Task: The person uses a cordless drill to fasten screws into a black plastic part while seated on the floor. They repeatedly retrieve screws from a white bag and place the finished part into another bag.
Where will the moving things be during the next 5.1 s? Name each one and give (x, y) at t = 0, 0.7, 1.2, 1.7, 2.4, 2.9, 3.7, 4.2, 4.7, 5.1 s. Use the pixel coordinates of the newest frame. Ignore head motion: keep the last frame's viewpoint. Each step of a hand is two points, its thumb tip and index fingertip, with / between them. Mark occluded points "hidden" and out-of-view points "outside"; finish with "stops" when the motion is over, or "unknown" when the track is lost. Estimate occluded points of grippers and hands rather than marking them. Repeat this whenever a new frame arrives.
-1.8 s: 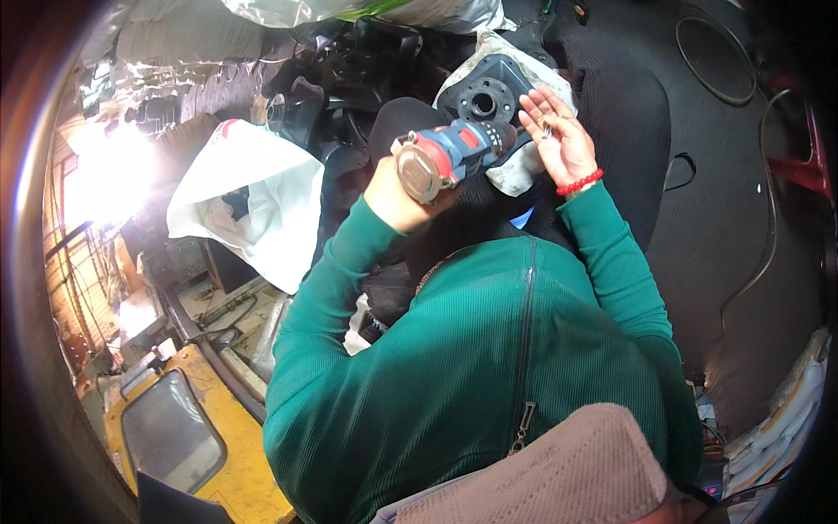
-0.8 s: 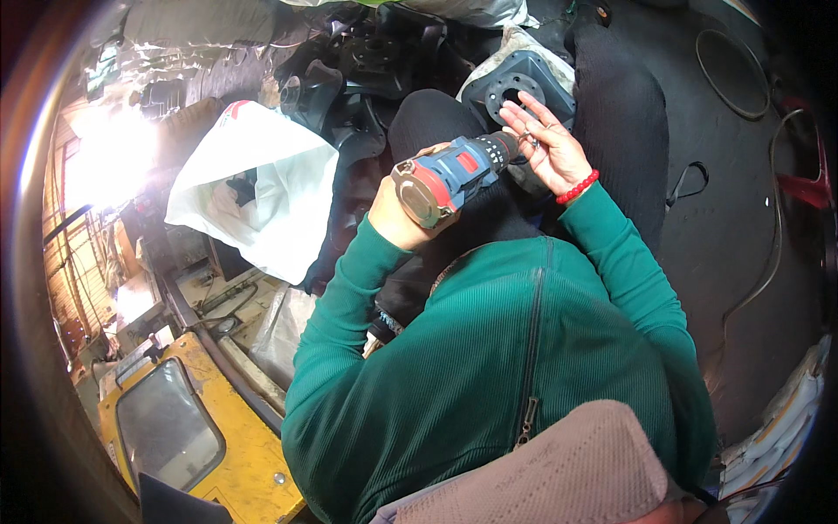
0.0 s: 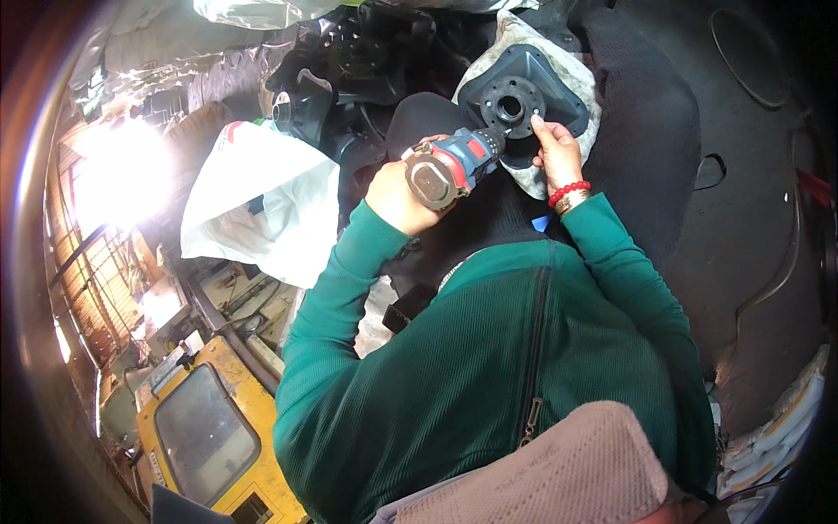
blue and red cordless drill: (453, 162) (469, 162) (471, 201) (476, 208) (488, 214) (480, 214) (433, 132) (457, 94) (466, 109) (469, 97)
handful of silver screws: hidden hidden (559, 157) (551, 149) (546, 146) (544, 145) hidden hidden hidden hidden
left hand: (450, 195)/(446, 153) (456, 186)/(454, 146) (478, 235)/(475, 178) (479, 241)/(475, 182) (480, 238)/(484, 204) (478, 237)/(479, 187) (446, 171)/(440, 135) (450, 131)/(445, 103) (444, 132)/(456, 94) (461, 132)/(459, 91)
right hand: (534, 117)/(533, 129) (530, 120)/(534, 135) (567, 132)/(551, 110) (560, 124)/(540, 107) (555, 120)/(537, 105) (551, 121)/(527, 110) (569, 97)/(558, 91) (531, 82)/(534, 86) (530, 91)/(533, 99) (530, 84)/(536, 96)

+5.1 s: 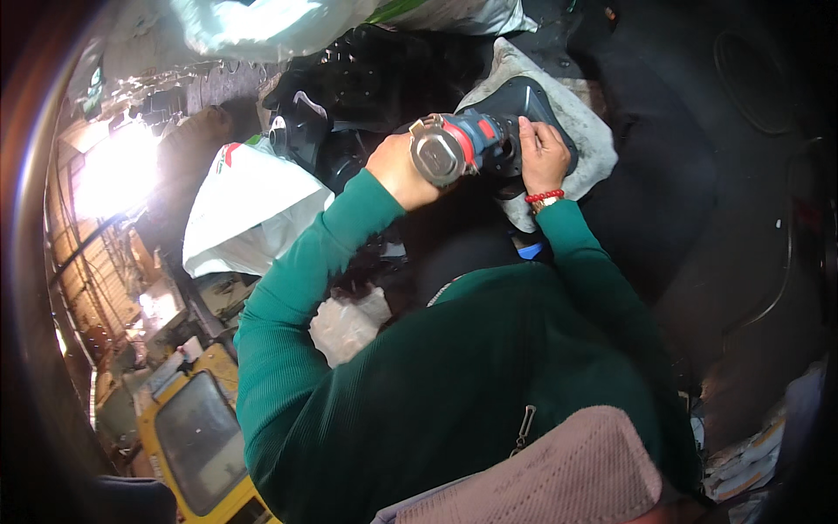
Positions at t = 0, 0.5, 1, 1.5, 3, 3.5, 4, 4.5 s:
blue and red cordless drill: (458, 144) (473, 288) (445, 282) stops
black plastic horn with attached flange: (519, 126) (510, 141) (340, 210) (353, 190) hidden hidden hidden hidden
round black plastic flange: hidden hidden hidden hidden hidden (247, 66) (425, 194) hidden
left hand: (449, 179)/(449, 136) (454, 309)/(461, 266) (363, 220)/(366, 208) (365, 206)/(350, 204) outside (233, 56)/(231, 31) (299, 222)/(312, 210) (252, 159)/(256, 155)
right hand: (522, 121)/(527, 132) (535, 109)/(536, 121) (450, 139)/(442, 133) (678, 147)/(675, 144) (662, 96)/(659, 97) (663, 93)/(646, 66) (442, 179)/(441, 159) (625, 99)/(618, 95)

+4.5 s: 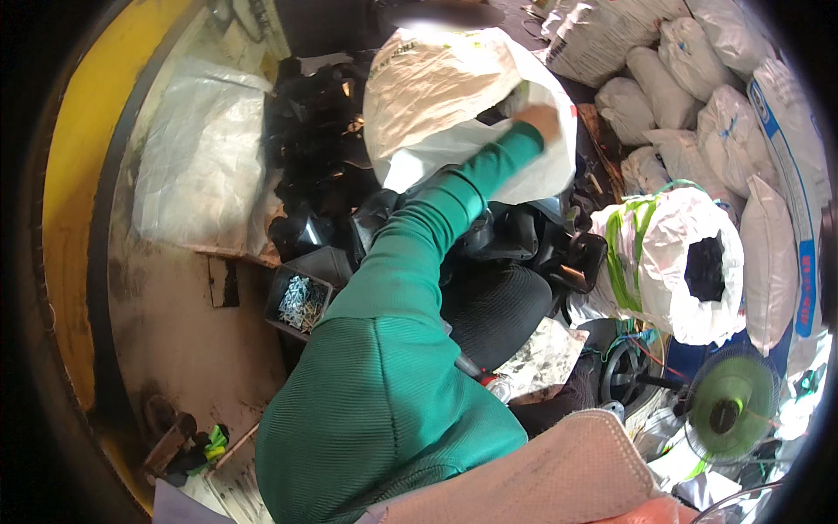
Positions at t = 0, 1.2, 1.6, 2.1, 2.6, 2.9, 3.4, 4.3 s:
blue and red cordless drill: (487, 381) (487, 381) (487, 381) (487, 381) (487, 381) (495, 383) (565, 383) (545, 404)
black plastic horn: hidden (578, 327) (527, 361) (540, 373) (543, 377) (560, 384) stops
round black plastic flange: hidden (591, 427) (568, 397) (547, 370) (548, 374) (558, 384) stops
left hand: (536, 109)/(531, 107) (584, 256)/(584, 246) (558, 328)/(553, 312) (542, 357)/(544, 345) (540, 349)/(548, 337) (463, 376)/(487, 360) (533, 390)/(535, 374) (510, 398)/(541, 393)
right hand: (608, 429)/(605, 424) (591, 445)/(582, 449) (568, 411)/(560, 410) (553, 377)/(543, 377) (551, 389)/(545, 386) (553, 412)/(555, 402) (554, 410)/(553, 400) (547, 403)/(540, 395)

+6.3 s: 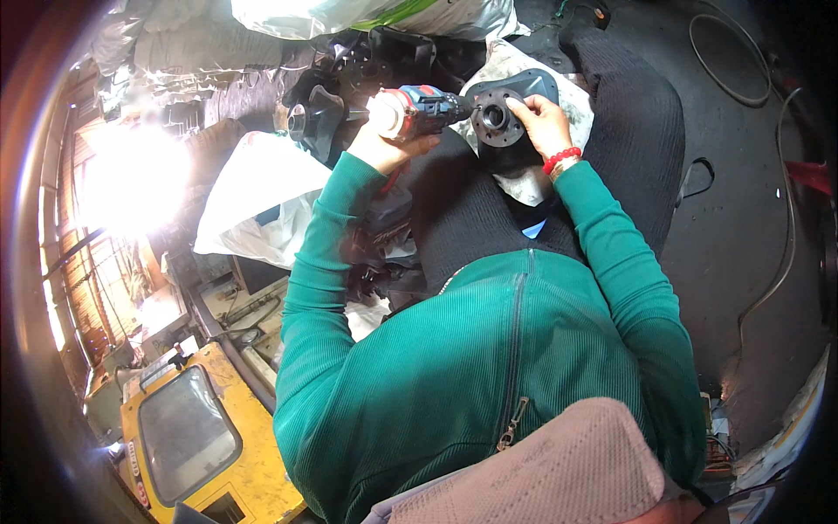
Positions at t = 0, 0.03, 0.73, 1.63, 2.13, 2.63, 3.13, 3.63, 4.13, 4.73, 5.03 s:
blue and red cordless drill: (414, 113) (414, 112) (421, 109) (447, 121) (440, 168) (464, 197) (458, 198) (477, 219) (468, 201) (459, 157) (470, 140)
black plastic horn: (511, 118) (511, 118) (512, 114) (515, 109) (509, 110) (509, 110) (509, 110) (509, 110) (509, 110) (513, 102) (511, 100)
left hand: (434, 142)/(428, 109) (435, 143)/(427, 107) (431, 138)/(430, 107) (447, 145)/(440, 121) (453, 206)/(449, 164) (477, 234)/(470, 177) (471, 231)/(465, 175) (463, 241)/(472, 189) (469, 222)/(471, 181) (466, 193)/(456, 157) (471, 171)/(461, 146)
right hand: (508, 103)/(517, 110) (508, 103)/(517, 110) (513, 101)/(525, 107) (521, 116)/(532, 126) (557, 121)/(551, 101) (556, 142)/(558, 110) (546, 139)/(549, 107) (546, 143)/(548, 112) (548, 138)/(548, 112) (524, 96)/(522, 93) (524, 98)/(519, 95)

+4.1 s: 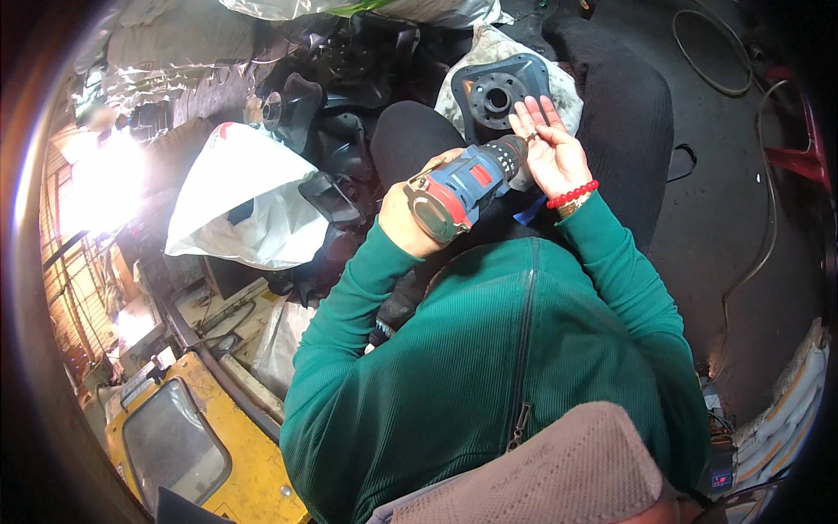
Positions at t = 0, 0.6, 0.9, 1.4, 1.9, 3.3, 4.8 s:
blue and red cordless drill: (462, 189) (451, 144) (462, 126) (478, 130) (481, 130) (463, 225) (463, 225)
black plastic horn: (500, 96) (499, 91) (496, 89) (496, 93) (497, 95) (518, 60) (500, 98)
round black plastic flange: (498, 98) (495, 104) (493, 106) (489, 111) (493, 106) (525, 50) (494, 99)
left hand: (466, 210)/(467, 166) (461, 179)/(449, 142) (466, 156)/(453, 131) (467, 147)/(473, 103) (476, 162)/(468, 125) (412, 308)/(393, 301) (457, 206)/(453, 190)
right hand: (540, 124)/(538, 99) (511, 84)/(508, 81) (511, 86)/(505, 83) (508, 88)/(503, 87) (512, 85)/(508, 82) (534, 41)/(535, 43) (444, 162)/(429, 176)

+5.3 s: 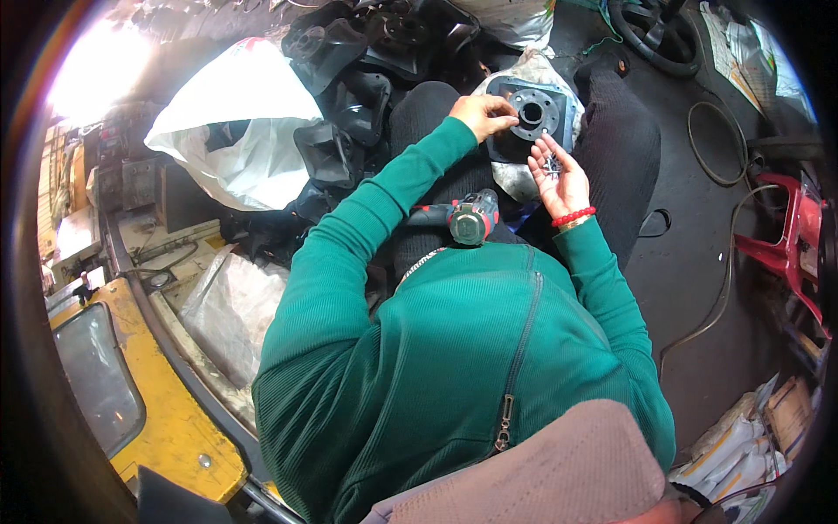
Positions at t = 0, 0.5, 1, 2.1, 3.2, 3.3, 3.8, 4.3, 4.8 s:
blue and red cordless drill: (465, 217) (465, 217) (465, 217) (465, 217) (445, 120) (446, 115) (457, 113) (478, 105) (485, 130)
black plastic horn: (529, 118) (529, 118) (529, 118) (546, 116) (524, 118) stops
round black plastic flange: (530, 114) (530, 114) (530, 114) (533, 120) (522, 117) (520, 116) (519, 119) (518, 121) (516, 131)
left hand: (514, 122)/(513, 116) (518, 135)/(512, 120) (541, 161)/(545, 144) (542, 108)/(538, 98) (448, 162)/(442, 124) (450, 153)/(439, 117) (452, 147)/(448, 113) (469, 135)/(465, 111) (473, 148)/(482, 111)
right hand: (557, 146)/(542, 138) (570, 146)/(546, 131) (560, 139)/(536, 135) (571, 140)/(565, 130) (563, 99)/(551, 107) (552, 95)/(546, 107) (546, 96)/(543, 108) (543, 98)/(542, 109) (541, 106)/(540, 115)

